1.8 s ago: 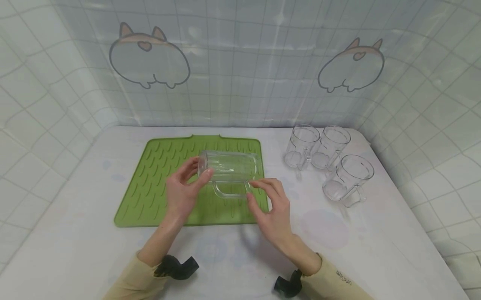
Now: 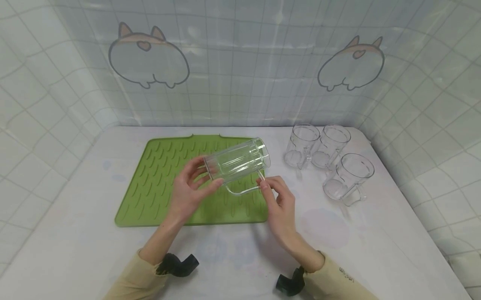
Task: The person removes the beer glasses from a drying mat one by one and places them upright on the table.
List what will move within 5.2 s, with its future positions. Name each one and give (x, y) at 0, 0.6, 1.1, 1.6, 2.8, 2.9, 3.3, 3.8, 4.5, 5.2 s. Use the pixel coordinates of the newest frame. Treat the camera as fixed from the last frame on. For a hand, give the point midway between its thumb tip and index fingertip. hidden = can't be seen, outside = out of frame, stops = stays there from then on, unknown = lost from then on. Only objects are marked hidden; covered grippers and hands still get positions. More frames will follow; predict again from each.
clear beer glass with handle: (238, 163) (241, 166) (242, 167) (242, 170) (243, 174) (243, 174) (242, 176) (238, 177) (234, 178) (231, 179)
left hand: (207, 170) (215, 177) (218, 182) (221, 184) (226, 192) (226, 192) (227, 192) (225, 192) (223, 193) (216, 194)
right hand: (253, 185) (258, 181) (259, 182) (255, 181) (250, 183) (249, 184) (247, 188) (243, 191) (239, 194) (236, 196)

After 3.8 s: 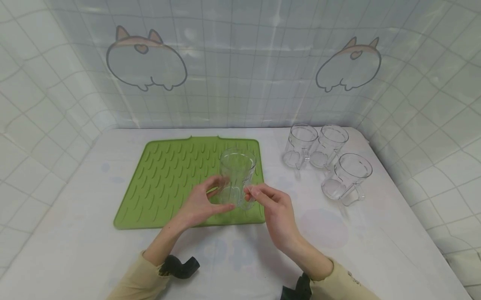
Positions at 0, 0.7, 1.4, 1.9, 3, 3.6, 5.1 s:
clear beer glass with handle: (237, 178) (233, 179) (230, 181) (229, 180) (238, 178) (249, 176) (286, 175)
left hand: (224, 194) (222, 195) (215, 195) (195, 190) (132, 184) (117, 188) (113, 188)
right hand: (241, 192) (237, 195) (234, 197) (234, 197) (240, 196) (253, 195) (287, 194)

